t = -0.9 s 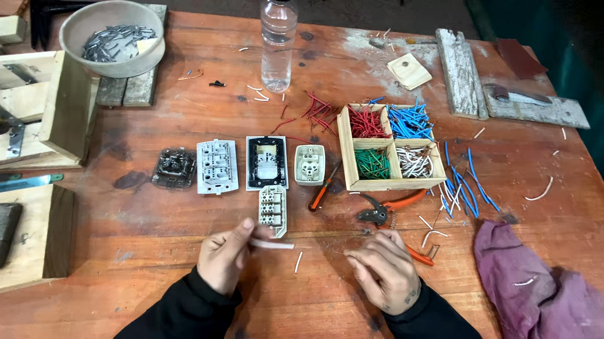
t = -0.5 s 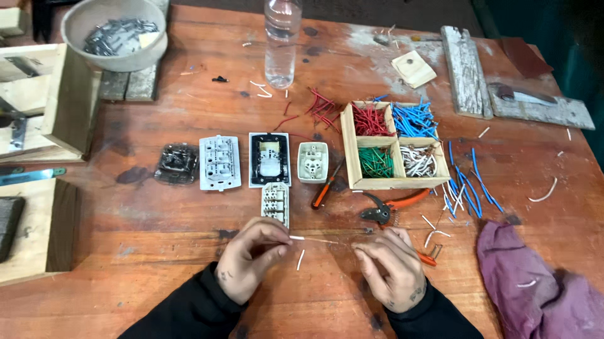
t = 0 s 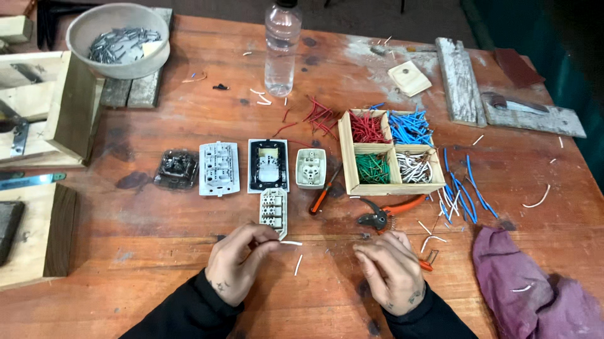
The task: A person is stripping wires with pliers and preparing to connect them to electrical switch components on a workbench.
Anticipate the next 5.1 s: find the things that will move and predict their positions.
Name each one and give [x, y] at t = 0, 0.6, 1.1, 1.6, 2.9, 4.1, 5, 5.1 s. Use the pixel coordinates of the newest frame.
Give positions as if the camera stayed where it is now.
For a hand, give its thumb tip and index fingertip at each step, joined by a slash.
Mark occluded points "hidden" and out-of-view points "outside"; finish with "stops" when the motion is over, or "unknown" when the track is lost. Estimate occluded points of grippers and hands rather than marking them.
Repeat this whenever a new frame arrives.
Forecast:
white wire with stripped copper end: [299, 244] [288, 257] [257, 231] [331, 266] [319, 269] [311, 285] stops
cream octagonal triple switch module: [273, 212] [273, 212] [273, 212] [273, 212] [259, 207] [268, 213] [273, 216] [273, 217]
left hand: [275, 245]/[274, 238] [260, 231]/[270, 241] [249, 222]/[261, 234] [312, 283]/[297, 279] [278, 224]/[258, 194] [259, 213]/[270, 195] [265, 220]/[275, 200] [265, 220]/[275, 201]
right hand: [361, 254]/[356, 251] [361, 265]/[350, 253] [346, 260]/[343, 251] [322, 277]/[307, 275] [320, 285]/[312, 272] [315, 294]/[322, 305] stops

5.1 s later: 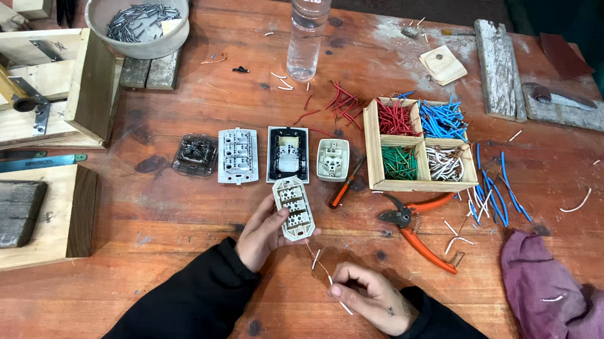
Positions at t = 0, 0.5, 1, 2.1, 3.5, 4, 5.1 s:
white wire with stripped copper end: [330, 280] [331, 278] [331, 276] [333, 272] [339, 286] [324, 304] [342, 304]
cream octagonal triple switch module: [293, 208] [294, 209] [297, 212] [307, 222] [323, 242] [316, 254] [332, 266]
left hand: [285, 211]/[296, 191] [286, 213]/[296, 191] [290, 217]/[298, 190] [303, 233]/[312, 203] [323, 264]/[324, 221] [327, 277]/[322, 235] [337, 285]/[333, 246]
right hand: [333, 288]/[341, 297] [333, 285]/[342, 296] [333, 284]/[342, 293] [336, 279]/[341, 290] [336, 274]/[341, 284] [339, 274]/[341, 270] [348, 268]/[342, 262]

